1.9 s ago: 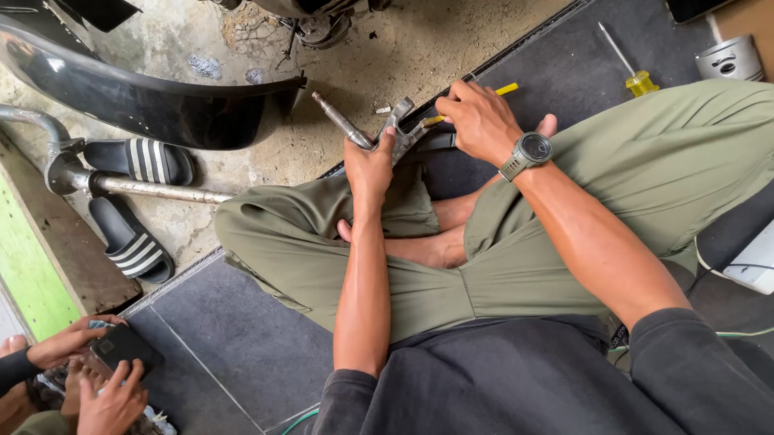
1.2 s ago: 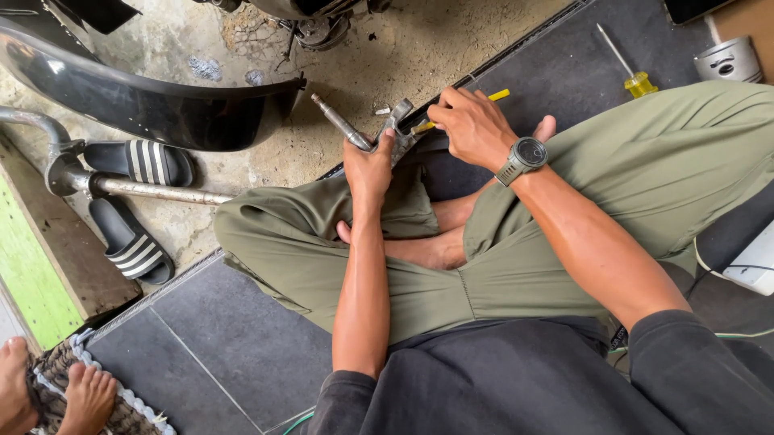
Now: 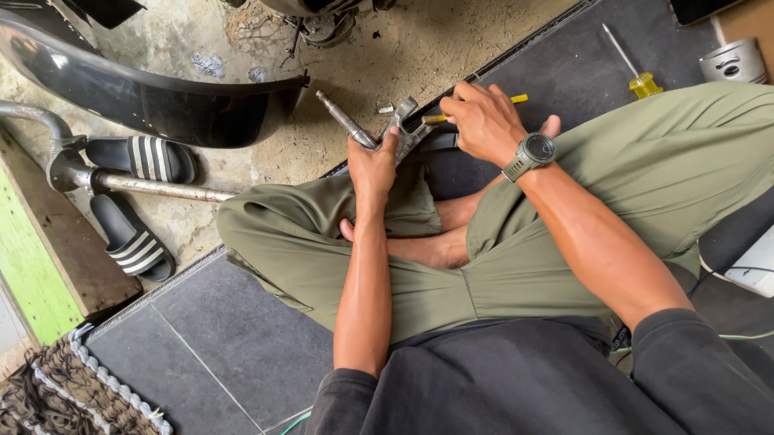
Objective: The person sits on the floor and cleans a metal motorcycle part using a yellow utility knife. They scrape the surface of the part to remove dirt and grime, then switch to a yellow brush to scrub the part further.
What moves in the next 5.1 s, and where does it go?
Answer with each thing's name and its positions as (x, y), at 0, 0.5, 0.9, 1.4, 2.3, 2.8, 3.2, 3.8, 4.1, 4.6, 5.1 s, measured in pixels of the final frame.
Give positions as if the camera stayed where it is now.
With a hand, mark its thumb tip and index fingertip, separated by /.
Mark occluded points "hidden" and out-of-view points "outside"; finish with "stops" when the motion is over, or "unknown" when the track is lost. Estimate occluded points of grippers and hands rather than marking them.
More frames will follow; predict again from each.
forked metal motorcycle part with axle: (394, 137) (394, 137) (393, 134) (388, 127) (375, 111) (372, 111) (373, 111) (381, 111) (380, 111) (382, 110) (376, 116)
small yellow wire brush: (474, 110) (473, 113) (492, 103) (483, 103) (460, 94) (460, 95) (459, 89) (464, 89) (460, 92) (464, 89) (463, 102)
left hand: (388, 128)/(374, 140) (388, 128)/(374, 140) (389, 128)/(374, 143) (381, 120)/(370, 135) (384, 117)/(371, 133) (382, 119)/(367, 132) (382, 118)/(369, 132) (390, 118)/(377, 133) (390, 119)/(375, 134) (384, 120)/(371, 133) (367, 122)/(362, 135)
right hand: (451, 115)/(454, 122) (451, 118)/(451, 125) (485, 113)/(474, 117) (453, 103)/(456, 104) (434, 92)/(436, 92) (437, 93)/(435, 88) (436, 88)/(436, 86) (433, 94)/(441, 100) (433, 95)/(437, 102) (441, 87)/(439, 84) (439, 97)/(443, 97)

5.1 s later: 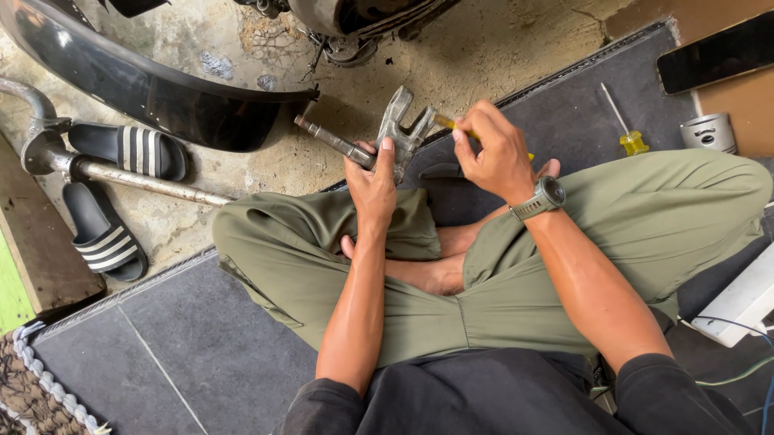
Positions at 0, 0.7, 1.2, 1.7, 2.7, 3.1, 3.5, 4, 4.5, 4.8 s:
small yellow wire brush: (480, 138) (475, 143) (454, 165) (457, 159) (458, 160) (459, 159) (458, 159) (455, 162) stops
left hand: (385, 145)/(376, 156) (362, 144)/(380, 151) (362, 142)/(378, 141) (380, 145)/(388, 147) (367, 142)/(376, 144) (379, 145)/(383, 148) stops
right hand: (457, 130)/(461, 131) (450, 139)/(453, 143) (432, 158)/(436, 160) (432, 154)/(439, 166) stops

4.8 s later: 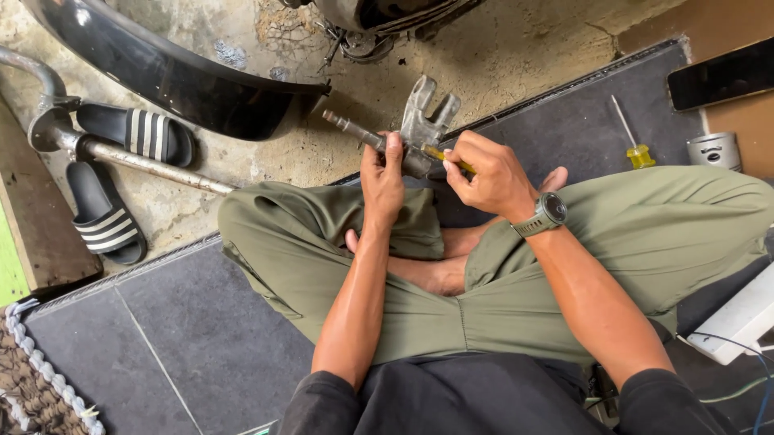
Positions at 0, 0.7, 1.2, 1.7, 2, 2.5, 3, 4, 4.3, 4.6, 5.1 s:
small yellow wire brush: (464, 166) (455, 162) (461, 167) (457, 161) (457, 167) (465, 163) (461, 155) (466, 152) (462, 149) (462, 149) (482, 133)
left hand: (390, 140)/(399, 143) (395, 141)/(401, 142) (388, 140)/(395, 143) (407, 145)/(408, 152) (389, 142)/(399, 149) (399, 143)/(405, 147) (407, 145)/(413, 150) (424, 150)/(422, 155) (415, 144)/(416, 150) (415, 146)/(416, 152) (390, 143)/(399, 149)
right hand: (446, 159)/(454, 169) (439, 157)/(448, 168) (442, 161)/(448, 167) (436, 154)/(443, 159) (439, 160)/(446, 168) (446, 151)/(455, 159) (447, 143)/(455, 154) (451, 141)/(457, 142) (446, 138)/(451, 142) (447, 136)/(452, 144) (465, 122)/(464, 121)

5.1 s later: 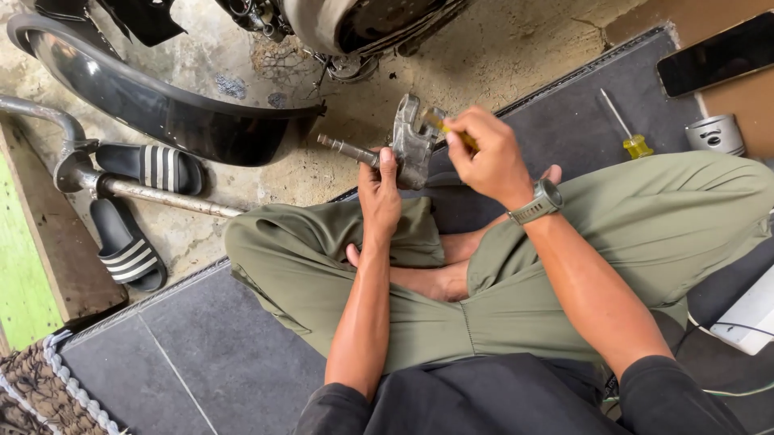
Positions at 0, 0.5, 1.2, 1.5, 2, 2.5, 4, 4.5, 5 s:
forked metal motorcycle part with axle: (409, 147) (410, 154) (416, 158) (414, 158) (414, 159) (415, 160) (414, 175) (415, 172) (418, 164)
small yellow wire brush: (467, 140) (460, 152) (461, 147) (458, 148) (459, 149) (460, 151) (443, 165) (457, 158) (457, 150)
left hand: (381, 157)/(392, 162) (385, 156)/(400, 162) (389, 157)/(401, 153) (387, 156)/(401, 155) (386, 157)/(398, 154) (389, 155)/(402, 155) (401, 172)/(393, 171) (416, 174)/(401, 150) (404, 161)/(397, 139)
right hand: (449, 132)/(448, 131) (438, 150)/(441, 158) (439, 141)/(441, 148) (437, 144)/(438, 147) (436, 144)/(437, 146) (439, 147)/(435, 144) (428, 168)/(429, 162) (444, 158)/(445, 148) (442, 151)/(448, 147)

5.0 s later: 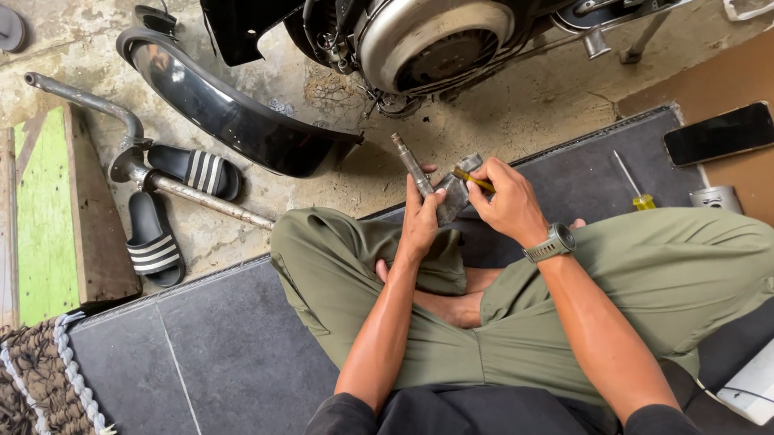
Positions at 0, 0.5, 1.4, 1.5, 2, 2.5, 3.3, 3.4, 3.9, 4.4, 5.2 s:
left hand: (435, 190)/(430, 170) (438, 182)/(436, 165) (415, 177)/(435, 161) (417, 177)/(436, 161) (412, 177)/(440, 166) (412, 175)/(445, 162) (409, 176)/(437, 155) (409, 176)/(437, 154) (406, 176)/(449, 161) (411, 179)/(443, 157) (413, 184)/(435, 157)
right hand: (473, 184)/(478, 181) (474, 182)/(480, 179) (473, 181)/(478, 177) (474, 181)/(478, 176) (470, 183)/(474, 176) (469, 184)/(473, 178) (465, 187)/(470, 178) (465, 188)/(470, 179) (467, 189)/(473, 189) stops

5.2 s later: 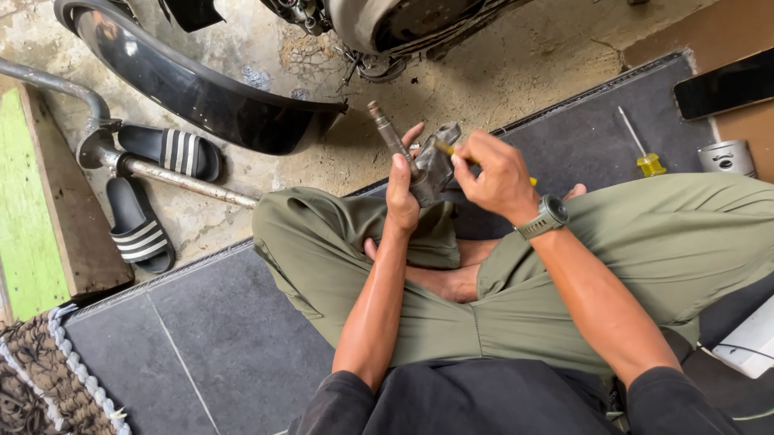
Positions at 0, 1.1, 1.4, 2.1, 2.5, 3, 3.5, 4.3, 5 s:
forked metal motorcycle part with axle: (431, 169) (426, 164) (424, 163) (419, 163) (419, 169) (420, 167) (429, 166) (429, 168) (447, 176)
small yellow wire brush: (481, 163) (473, 152) (488, 134) (510, 117) (501, 122) (520, 141) (531, 158) stops
yellow utility knife: hidden hidden hidden (476, 184) (476, 184) (476, 184) (476, 184) (577, 102) (548, 134)
left hand: (398, 158)/(421, 126) (390, 155)/(412, 129) (392, 158)/(411, 129) (361, 155)/(399, 123) (360, 158)/(404, 126) (363, 155)/(406, 128) (401, 160)/(408, 135) (414, 170)/(415, 135) (426, 176)/(441, 137)
right hand: (452, 156)/(462, 163) (451, 169)/(459, 180) (451, 158)/(459, 173) (512, 128)/(519, 123) (510, 141)/(516, 133) (518, 160)/(521, 154) (510, 173)/(511, 151) (572, 107)/(577, 87) (505, 134)/(513, 114)

